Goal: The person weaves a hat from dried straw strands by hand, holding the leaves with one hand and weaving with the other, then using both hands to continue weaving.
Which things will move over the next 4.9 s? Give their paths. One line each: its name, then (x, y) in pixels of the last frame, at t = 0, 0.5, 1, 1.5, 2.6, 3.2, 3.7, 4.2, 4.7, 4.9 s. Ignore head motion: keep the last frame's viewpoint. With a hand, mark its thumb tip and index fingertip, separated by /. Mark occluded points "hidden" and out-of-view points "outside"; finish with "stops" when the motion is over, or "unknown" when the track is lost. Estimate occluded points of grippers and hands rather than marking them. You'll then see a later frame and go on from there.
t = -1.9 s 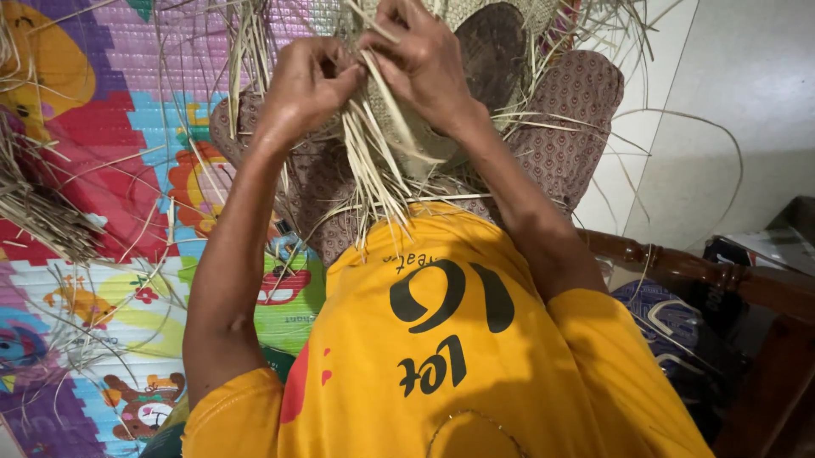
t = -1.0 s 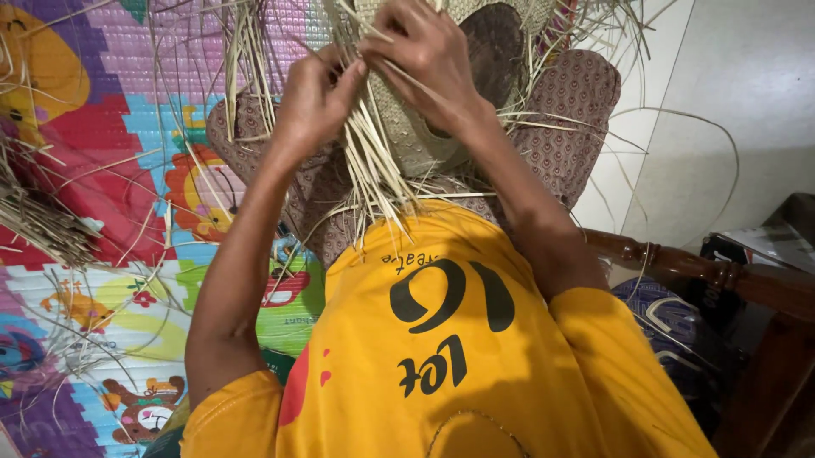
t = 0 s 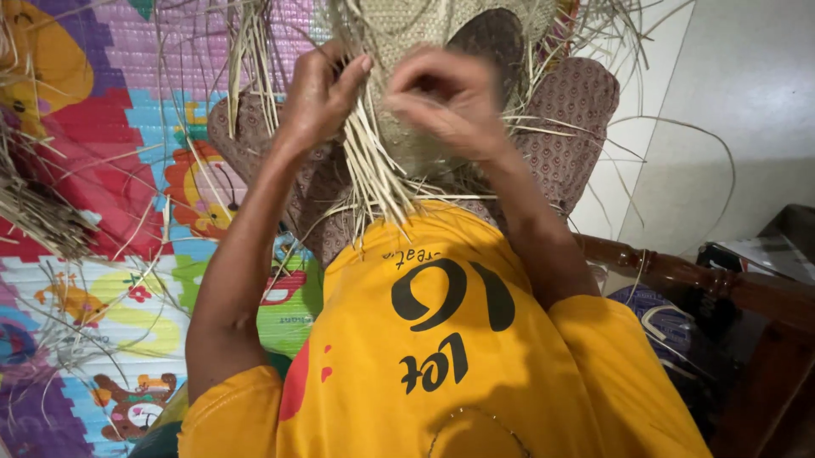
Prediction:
partly woven straw hat: (443, 66) (438, 72) (433, 65) (426, 66) (442, 74) (438, 70) (434, 77) (436, 82) (429, 87) (430, 88)
left hand: (368, 58)/(367, 76) (371, 69)/(379, 61) (367, 75)/(366, 68) (308, 81)/(328, 73) (335, 69)/(338, 73) (337, 66)/(323, 12) (334, 73)/(323, 52) (340, 75)/(333, 65) (339, 82)/(330, 78) (338, 79)/(332, 75)
right hand: (382, 99)/(391, 97) (368, 73)/(356, 47) (338, 111)/(344, 108) (266, 181)/(248, 123) (352, 54)/(363, 56) (386, 83)/(377, 54) (358, 88)/(344, 66) (346, 64)/(350, 63) (337, 88)/(336, 48) (337, 89)/(345, 71)

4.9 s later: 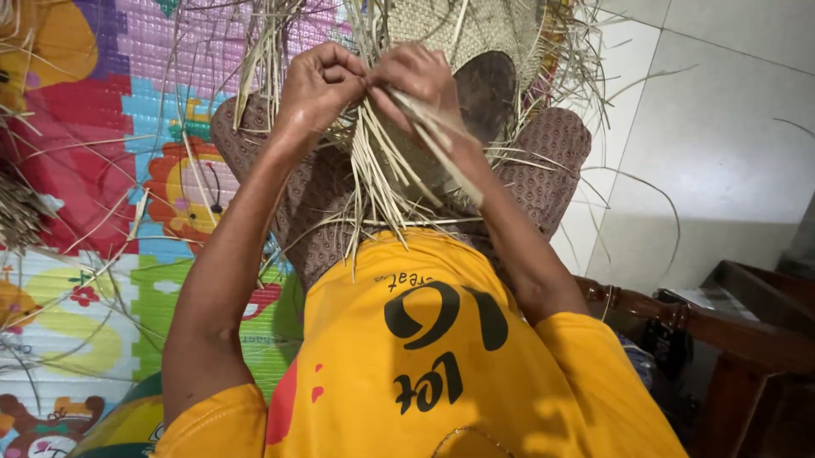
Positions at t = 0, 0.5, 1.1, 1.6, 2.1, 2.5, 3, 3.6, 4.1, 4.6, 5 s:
partly woven straw hat: (446, 99) (447, 94) (447, 94) (448, 91) (441, 85) (440, 89) (440, 83) (453, 94) (463, 105) (443, 93) (439, 94)
left hand: (363, 83)/(360, 76) (362, 74)/(355, 53) (365, 71)/(352, 45) (369, 71)/(356, 34) (367, 75)/(343, 33) (371, 78)/(343, 35) (366, 79)/(344, 27) (356, 80)/(350, 40) (360, 75)/(358, 38) (358, 91)/(356, 59) (354, 82)/(356, 48)
right hand: (365, 87)/(371, 75) (379, 73)/(374, 68) (367, 85)/(367, 77) (372, 59)/(377, 74) (364, 48)/(362, 43) (374, 75)/(365, 60) (366, 60)/(359, 60) (379, 83)/(384, 79) (450, 157)/(447, 149) (461, 110)/(465, 89) (437, 124)/(442, 113)

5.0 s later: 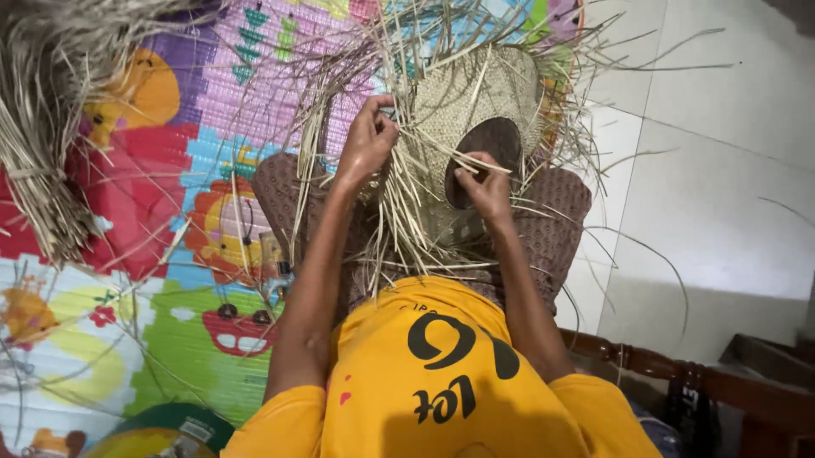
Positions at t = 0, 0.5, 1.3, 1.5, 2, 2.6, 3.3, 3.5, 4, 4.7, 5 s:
partly woven straw hat: (461, 142) (470, 129) (470, 123) (470, 126) (470, 117) (470, 124) (471, 128) (470, 126) (469, 122) (473, 133) (471, 141)
left hand: (392, 126)/(395, 102) (396, 119)/(396, 101) (401, 122)/(406, 89) (401, 121)/(408, 91) (409, 117)/(408, 93) (412, 122)/(412, 119) (410, 126)/(408, 129) (408, 123)/(406, 133) (410, 125)/(405, 131) (413, 120)/(402, 129) (409, 125)/(400, 136)
right hand: (457, 170)/(462, 161) (464, 167)/(462, 159) (426, 134)/(427, 113) (418, 135)/(421, 124) (417, 118)/(415, 116) (414, 116)/(416, 110) (420, 142)/(417, 134) (420, 126)/(422, 121) (411, 132)/(411, 117) (415, 114)/(416, 117) (415, 122)/(408, 118)

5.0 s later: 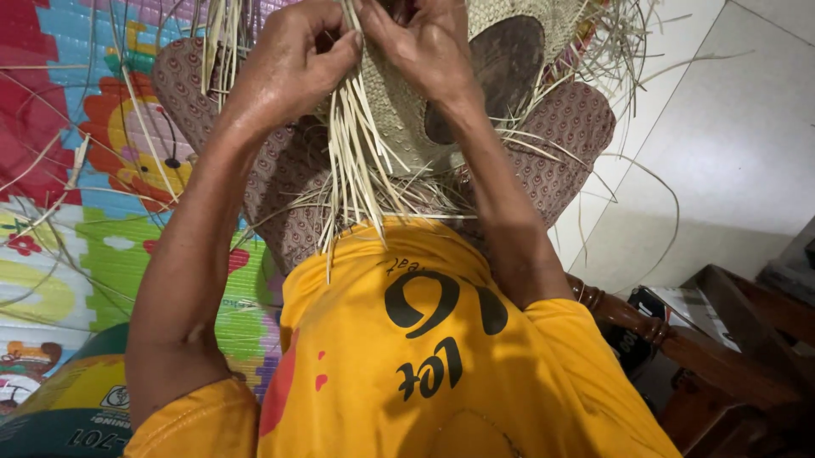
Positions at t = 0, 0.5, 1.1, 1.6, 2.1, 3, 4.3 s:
partly woven straw hat: (452, 66) (458, 65) (461, 68) (465, 63) (461, 64) (457, 64) (476, 98)
left hand: (353, 40)/(336, 63) (360, 33)/(352, 58) (355, 36)/(364, 39) (370, 22)/(346, 47) (368, 31)/(368, 33) (387, 32)/(341, 24) (377, 28)/(368, 33)
right hand: (369, 19)/(360, 5) (369, 62)/(372, 50) outside (376, 65)/(382, 55) (380, 5)/(396, 0) unknown

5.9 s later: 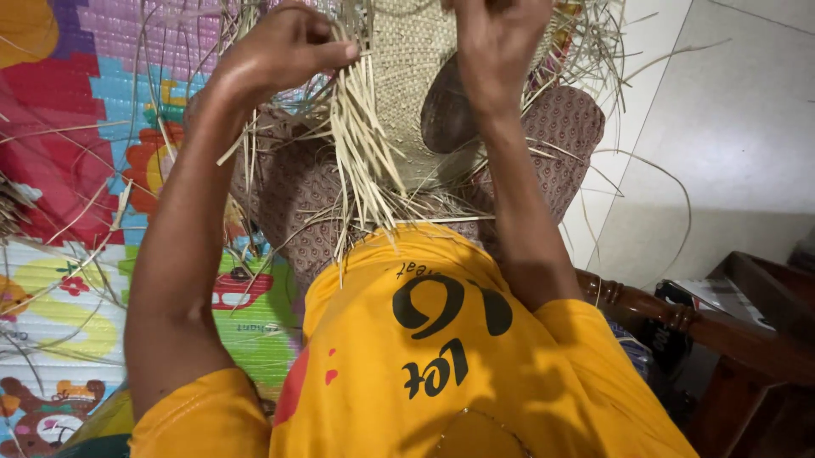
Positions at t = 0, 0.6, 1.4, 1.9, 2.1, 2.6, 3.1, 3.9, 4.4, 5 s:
partly woven straw hat: (433, 76) (443, 84) (445, 86) (436, 84) (434, 85) (442, 80) (439, 78) (446, 79) (447, 79) (456, 80)
left hand: (361, 49)/(338, 71) (340, 54)/(341, 55) (352, 44)/(346, 30) (347, 55)/(333, 25) (346, 60)/(336, 24) (344, 67)/(340, 22) (345, 58)/(337, 45) (351, 55)/(342, 29) (354, 58)/(344, 40) (354, 59)/(350, 40)

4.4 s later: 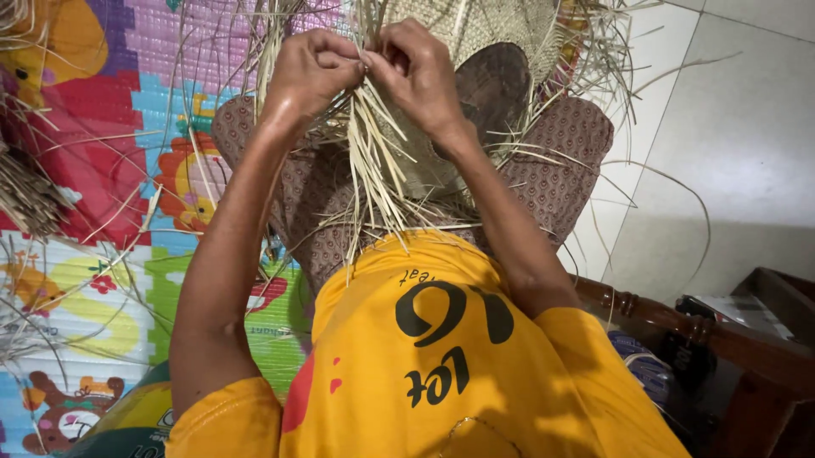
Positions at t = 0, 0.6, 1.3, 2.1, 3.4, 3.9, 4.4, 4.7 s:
left hand: (362, 68)/(353, 52) (361, 68)/(358, 51) (353, 72)/(354, 76) (362, 71)/(354, 66) (359, 65)/(359, 70) (362, 62)/(366, 61) (362, 58)/(357, 61) (370, 65)/(370, 80)
right hand: (366, 52)/(375, 52) (368, 66)/(373, 55) (369, 77)/(377, 61) (366, 53)/(363, 45) (368, 71)/(373, 63) (374, 45)/(383, 44) (380, 72)/(380, 69) (377, 64)/(380, 58)

